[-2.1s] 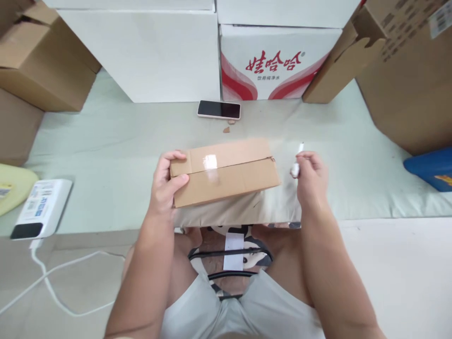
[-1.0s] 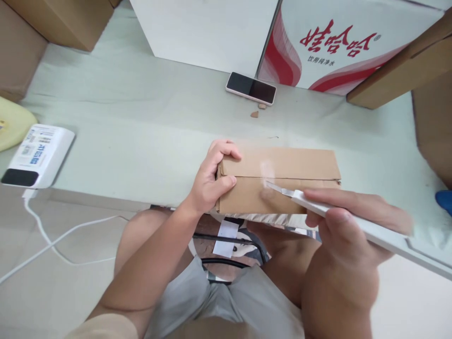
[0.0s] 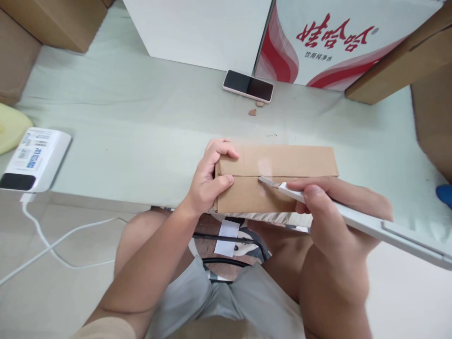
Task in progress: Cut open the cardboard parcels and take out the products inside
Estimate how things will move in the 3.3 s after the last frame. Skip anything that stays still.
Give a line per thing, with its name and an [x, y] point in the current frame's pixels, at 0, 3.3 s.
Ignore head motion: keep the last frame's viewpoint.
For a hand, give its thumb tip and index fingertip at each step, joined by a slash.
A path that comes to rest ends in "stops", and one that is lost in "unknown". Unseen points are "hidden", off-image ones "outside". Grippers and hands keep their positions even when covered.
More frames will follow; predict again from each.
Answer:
long brown cardboard parcel: [277, 178] [276, 193]
white utility knife: [364, 224] [309, 143]
left hand: [235, 177]/[234, 162] [219, 199]/[218, 204]
right hand: [306, 186]/[287, 192] [284, 214]/[257, 222]

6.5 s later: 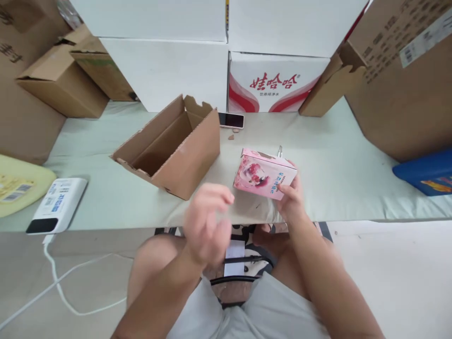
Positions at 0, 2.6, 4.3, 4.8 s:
long brown cardboard parcel: [172, 148] [172, 148] [318, 113] [342, 118]
pink product box: [264, 174] [321, 117] hidden [304, 96]
left hand: [227, 196]/[226, 199] [253, 196]/[245, 200] [248, 209]/[239, 215] [253, 205]/[243, 212]
right hand: [277, 185]/[287, 163] [334, 114]/[333, 124] [356, 141]/[352, 130] [364, 112]/[362, 116]

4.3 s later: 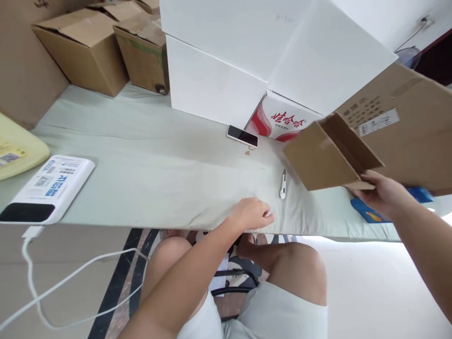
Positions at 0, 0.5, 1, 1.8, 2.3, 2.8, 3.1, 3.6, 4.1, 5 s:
long brown cardboard parcel: [331, 153] [333, 160] [328, 140] [310, 136] hidden hidden hidden [318, 131] stops
long brown cardboard parcel: [83, 52] [83, 52] [83, 52] [83, 52] [83, 52] [108, 61] [118, 90] [247, 183] [248, 187] [251, 193]
left hand: [271, 217]/[261, 222] [272, 214]/[263, 219] [267, 212]/[258, 215] [271, 215]/[257, 219] [241, 206]/[225, 210] [229, 190]/[216, 196] [193, 166]/[185, 179] [219, 172]/[217, 159] [252, 178]/[241, 166] [253, 182]/[242, 171]
right hand: [352, 177]/[353, 170] [350, 159]/[346, 162] [351, 144]/[341, 149] [307, 131]/[306, 131] [119, 103]/[111, 95] [79, 75]/[86, 63] [129, 114]/[120, 89] [281, 177]/[276, 182] [303, 182]/[296, 177] [310, 182]/[304, 191]

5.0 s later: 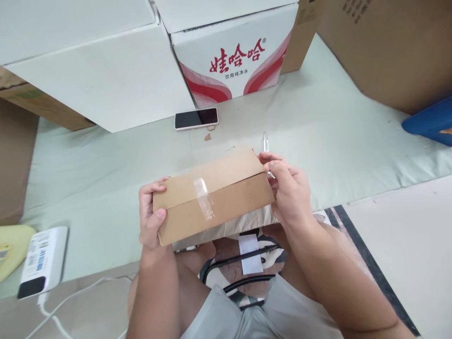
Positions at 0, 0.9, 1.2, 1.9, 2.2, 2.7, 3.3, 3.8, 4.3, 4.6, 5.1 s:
white utility knife: [266, 144] [295, 140] [275, 178] [226, 229] [220, 219] [219, 217] [243, 207] [264, 207] [322, 200] [296, 173] [290, 175]
long brown cardboard parcel: [213, 196] [225, 193] [232, 196] [233, 200] [232, 200] [232, 200] [231, 200] [231, 199] [231, 194] [230, 191] [222, 196]
left hand: [166, 209]/[160, 193] [172, 211]/[167, 194] [176, 218]/[175, 195] [178, 223]/[179, 201] [176, 222]/[177, 202] [176, 222]/[177, 202] [176, 223]/[175, 201] [178, 222]/[176, 201] [156, 234]/[163, 200] [172, 225]/[161, 199] [159, 213]/[171, 200]
right hand: [265, 163]/[262, 178] [301, 150]/[291, 136] [334, 203]/[315, 197] [239, 212]/[241, 215] [230, 200]/[233, 209] [229, 197]/[234, 208] [227, 200]/[232, 210] [247, 194]/[247, 206] [316, 177]/[311, 181] [281, 174]/[283, 159] [276, 175]/[275, 160]

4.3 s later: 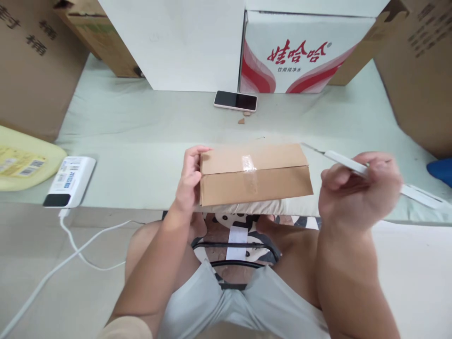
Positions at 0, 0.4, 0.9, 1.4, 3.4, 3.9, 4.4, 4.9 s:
white utility knife: [374, 175] [319, 163] [306, 164] [303, 160] [304, 159] [305, 160] [302, 162] [299, 164]
long brown cardboard parcel: [255, 173] [251, 172] [241, 174] [248, 171] [244, 158] [243, 157] [259, 145] [191, 113]
white and teal product box: hidden hidden [254, 179] [254, 179] [272, 155] [266, 148] hidden [133, 190]
left hand: [201, 175]/[206, 153] [209, 176]/[205, 152] [210, 158]/[210, 157] [228, 177]/[217, 174] [259, 163]/[234, 162] [265, 163]/[243, 151] unknown
right hand: [362, 165]/[357, 167] [311, 167]/[315, 156] [307, 166]/[308, 154] [307, 165]/[299, 157] [320, 183]/[329, 184] [310, 191]/[324, 187] [322, 176]/[333, 170] [227, 165]/[228, 143]

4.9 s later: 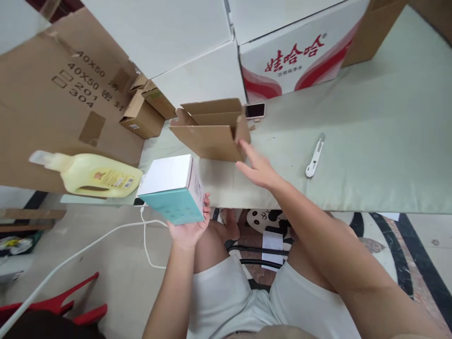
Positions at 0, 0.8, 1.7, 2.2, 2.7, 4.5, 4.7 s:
long brown cardboard parcel: [210, 130] [187, 129] [187, 129] [187, 129] [187, 129] hidden [375, 69]
white and teal product box: [173, 189] [254, 186] [260, 101] [385, 122] hidden [287, 70] [287, 70]
left hand: [173, 202]/[203, 193] [248, 197]/[275, 203] [247, 135]/[242, 115] [261, 170]/[252, 179] [257, 174]/[246, 178] [251, 181]/[239, 184] [258, 179]/[246, 182]
right hand: [235, 166]/[235, 148] [285, 206]/[257, 174] [272, 126]/[280, 104] [407, 129]/[405, 128] unknown

